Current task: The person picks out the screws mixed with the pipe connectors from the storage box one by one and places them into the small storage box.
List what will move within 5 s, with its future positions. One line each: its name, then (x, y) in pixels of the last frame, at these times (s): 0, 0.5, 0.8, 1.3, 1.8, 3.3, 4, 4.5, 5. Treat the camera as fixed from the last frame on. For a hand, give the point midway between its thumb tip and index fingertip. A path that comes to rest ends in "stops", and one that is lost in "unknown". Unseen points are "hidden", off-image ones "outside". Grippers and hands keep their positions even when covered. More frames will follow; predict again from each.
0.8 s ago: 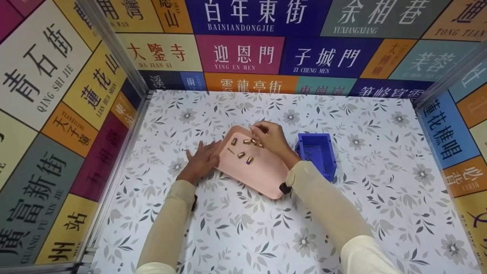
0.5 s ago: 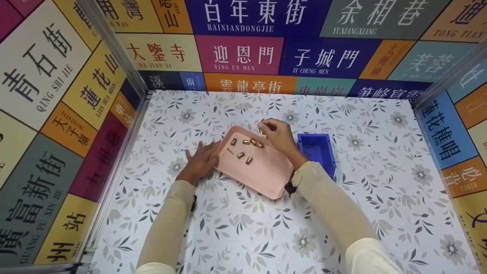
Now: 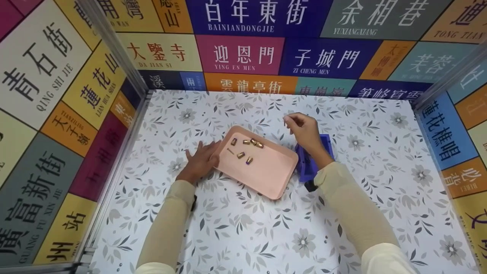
small metal screw: (285, 122) (308, 124) (315, 130) (320, 139) (320, 140) hidden hidden hidden hidden
right hand: (289, 116) (312, 119) (319, 123) (323, 131) (322, 132) (287, 128) (258, 128) (244, 133) (235, 141)

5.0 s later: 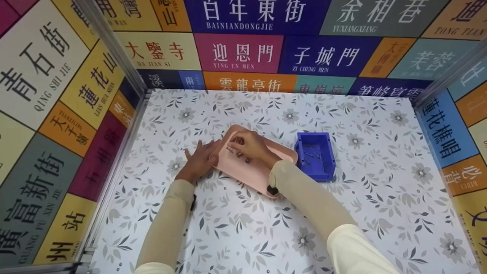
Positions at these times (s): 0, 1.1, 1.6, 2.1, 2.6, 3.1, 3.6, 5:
small metal screw: (230, 150) hidden (228, 151) (229, 149) (229, 147) (234, 139) (264, 124) (308, 145)
right hand: (234, 140) (230, 145) (231, 146) (232, 146) (234, 143) (243, 133) (274, 122) (317, 137)

